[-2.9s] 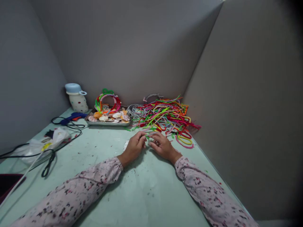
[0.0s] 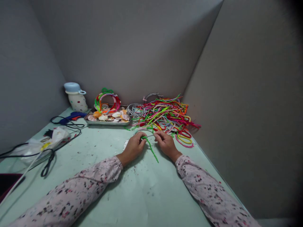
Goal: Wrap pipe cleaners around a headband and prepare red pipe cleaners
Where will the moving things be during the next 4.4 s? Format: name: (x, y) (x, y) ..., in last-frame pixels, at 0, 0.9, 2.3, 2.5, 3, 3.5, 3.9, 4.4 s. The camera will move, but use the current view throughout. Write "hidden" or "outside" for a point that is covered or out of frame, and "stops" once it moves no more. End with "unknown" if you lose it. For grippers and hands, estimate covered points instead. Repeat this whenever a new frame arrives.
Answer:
green pipe cleaner: (151, 148) (151, 148) (153, 141) (156, 144) (155, 142) (154, 140) stops

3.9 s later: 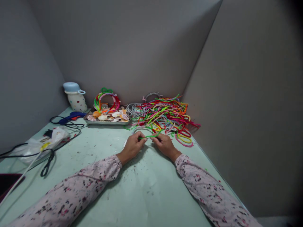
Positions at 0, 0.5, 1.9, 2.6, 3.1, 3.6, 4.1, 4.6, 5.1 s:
green pipe cleaner: (152, 136) (153, 138) (152, 136) (150, 131) (152, 133) (149, 130) stops

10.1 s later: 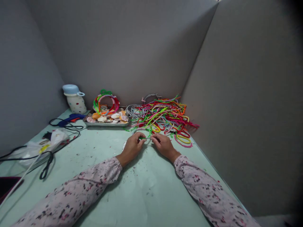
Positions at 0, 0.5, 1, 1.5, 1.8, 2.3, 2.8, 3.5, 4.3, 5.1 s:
green pipe cleaner: (150, 134) (150, 134) (150, 135) (148, 140) (148, 140) (148, 140) (148, 140) (148, 138) (149, 140) (150, 141)

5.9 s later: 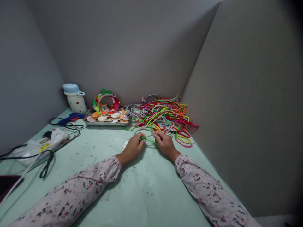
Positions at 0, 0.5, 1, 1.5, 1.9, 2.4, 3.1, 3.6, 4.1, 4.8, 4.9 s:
green pipe cleaner: (150, 141) (150, 141) (151, 142) (152, 142) (154, 142) (155, 140) (152, 134) (149, 132) stops

